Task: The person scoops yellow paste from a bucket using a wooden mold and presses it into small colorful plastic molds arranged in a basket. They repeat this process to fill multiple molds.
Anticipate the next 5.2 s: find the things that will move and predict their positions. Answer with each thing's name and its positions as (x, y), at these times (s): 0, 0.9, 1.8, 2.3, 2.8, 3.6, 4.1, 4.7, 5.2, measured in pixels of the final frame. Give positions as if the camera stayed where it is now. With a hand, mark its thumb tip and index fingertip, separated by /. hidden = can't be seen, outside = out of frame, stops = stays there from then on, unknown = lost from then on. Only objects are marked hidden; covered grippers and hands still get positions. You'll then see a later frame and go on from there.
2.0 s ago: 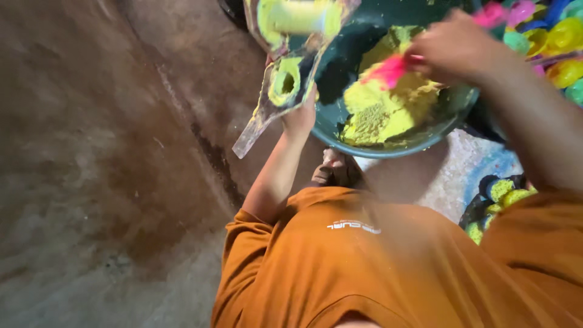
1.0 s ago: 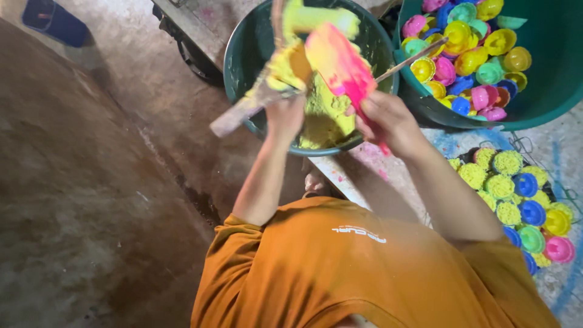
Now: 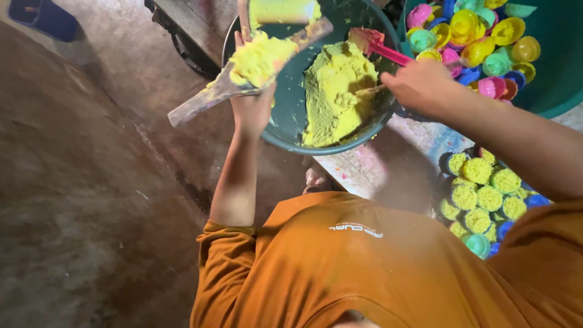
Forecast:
wooden dough press with brass cylinder: (255, 62) (309, 58) (324, 107) (333, 111) (316, 99) (327, 106) (312, 111) (321, 126) (322, 102)
thin wooden stick: (378, 88) (407, 74) (408, 122) (417, 133) (439, 117) (414, 132) (454, 123) (415, 148) (411, 121)
left hand: (275, 75)/(242, 39) (319, 57)/(302, 17) (331, 111)/(331, 74) (330, 110)/(330, 78) (326, 112)/(323, 78) (334, 120)/(335, 84) (315, 115)/(313, 83) (326, 121)/(324, 90) (329, 112)/(332, 78)
right hand: (400, 93)/(401, 85) (405, 102)/(401, 75) (375, 122)/(367, 107) (381, 136)/(375, 120) (462, 130)/(443, 121) (392, 141)/(382, 119) (428, 140)/(413, 132) (384, 158)/(365, 122) (366, 160)/(378, 111)

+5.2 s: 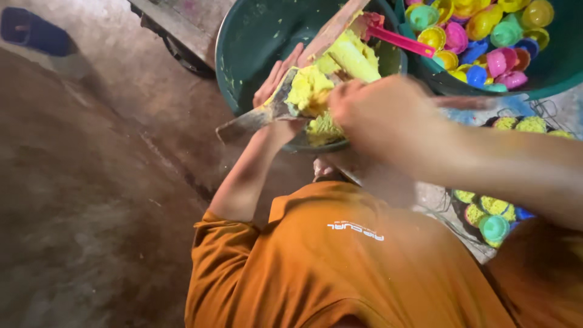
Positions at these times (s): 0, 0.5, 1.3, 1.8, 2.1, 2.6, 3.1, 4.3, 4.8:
wooden dough press with brass cylinder: (302, 91) (282, 69) (267, 44) (273, 44) (503, 181) outside outside (545, 258) (549, 257)
thin wooden stick: (401, 100) (330, 49) (342, 89) (370, 67) (350, 69) stops
left hand: (312, 101)/(309, 65) (287, 60)/(265, 32) (274, 50)/(262, 16) (303, 74)/(300, 57) (446, 206)/(466, 189) outside outside (519, 179)/(537, 197) (521, 171)/(544, 195)
right hand: (351, 148)/(358, 95) (366, 94)/(355, 59) (353, 110)/(345, 87) (396, 90)/(398, 54) outside outside outside/(565, 323) (576, 293)/(533, 302) (578, 290)/(536, 302)

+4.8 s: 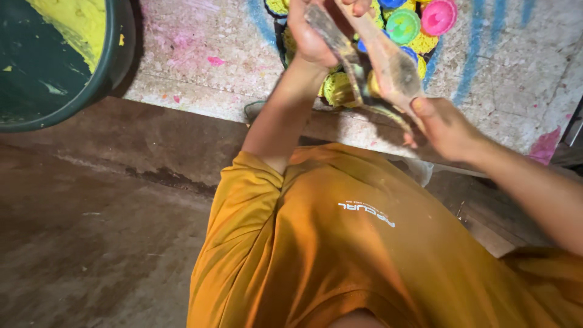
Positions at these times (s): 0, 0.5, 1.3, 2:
wooden dough press with brass cylinder: (381, 77) (402, 76) (477, 105) (483, 100)
right hand: (417, 99)/(401, 128) (449, 100)/(418, 124) (469, 124)/(418, 151) (456, 120)/(413, 159)

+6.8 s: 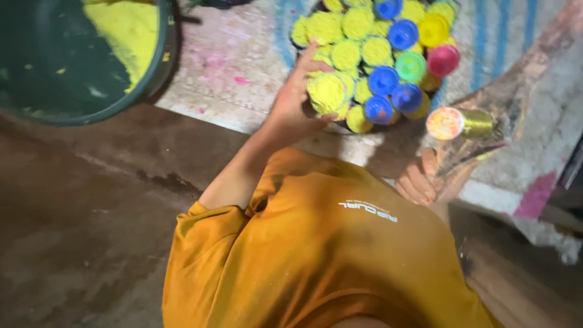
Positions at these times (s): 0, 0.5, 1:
small green plastic mold: (329, 92) (63, 30) (258, 53)
left hand: (334, 117)/(326, 57) (138, 39)/outside (280, 87)/outside

